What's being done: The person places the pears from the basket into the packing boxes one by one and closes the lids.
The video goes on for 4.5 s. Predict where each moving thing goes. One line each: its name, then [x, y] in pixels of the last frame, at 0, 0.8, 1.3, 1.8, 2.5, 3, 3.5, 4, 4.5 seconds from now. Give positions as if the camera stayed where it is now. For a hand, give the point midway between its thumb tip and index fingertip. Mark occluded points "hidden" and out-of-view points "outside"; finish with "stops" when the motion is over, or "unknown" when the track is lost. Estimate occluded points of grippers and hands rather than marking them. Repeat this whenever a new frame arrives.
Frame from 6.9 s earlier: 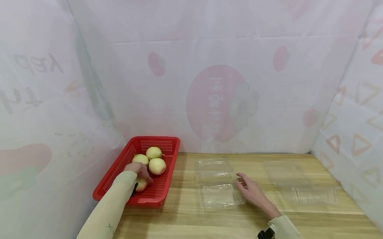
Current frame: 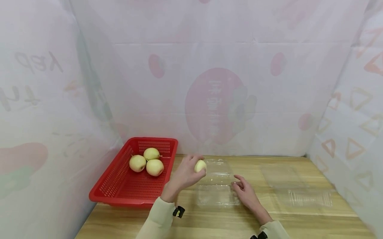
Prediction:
pale yellow pear: [197, 167] [208, 175] [214, 179] [218, 183] [223, 187] [225, 190] stops
left hand: [199, 165] [210, 172] [216, 176] [219, 179] [224, 183] [226, 186] [228, 189] [229, 190] [228, 187]

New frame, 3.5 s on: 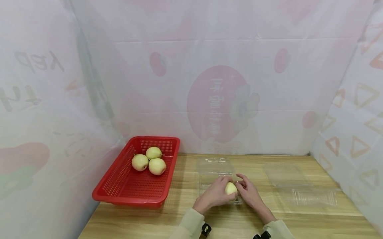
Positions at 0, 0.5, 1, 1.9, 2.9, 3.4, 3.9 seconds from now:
left hand: [231, 188] [232, 189] [230, 186] [222, 175] [207, 157] [197, 149] [189, 145]

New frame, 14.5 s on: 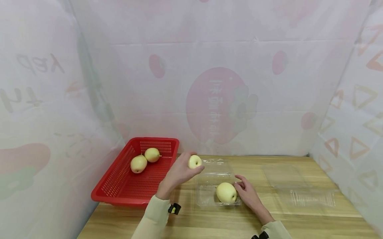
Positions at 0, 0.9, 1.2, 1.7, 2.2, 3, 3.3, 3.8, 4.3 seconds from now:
pale yellow pear: [192, 163] [204, 177] [207, 183] [209, 188] [210, 192] stops
left hand: [195, 162] [207, 175] [211, 181] [212, 187] [213, 190] [212, 194] [212, 193] [212, 193] [208, 184]

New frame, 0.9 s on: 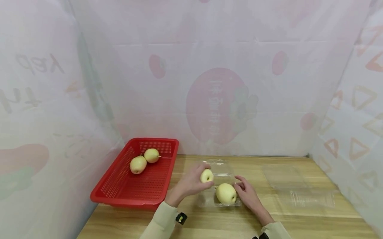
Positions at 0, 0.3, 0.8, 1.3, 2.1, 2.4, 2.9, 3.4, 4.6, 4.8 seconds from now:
pale yellow pear: [204, 177] [207, 183] [209, 189] [210, 193] stops
left hand: [207, 176] [211, 182] [212, 187] [213, 190] [212, 195] [211, 194] [212, 193] [208, 184] [194, 172] [192, 171]

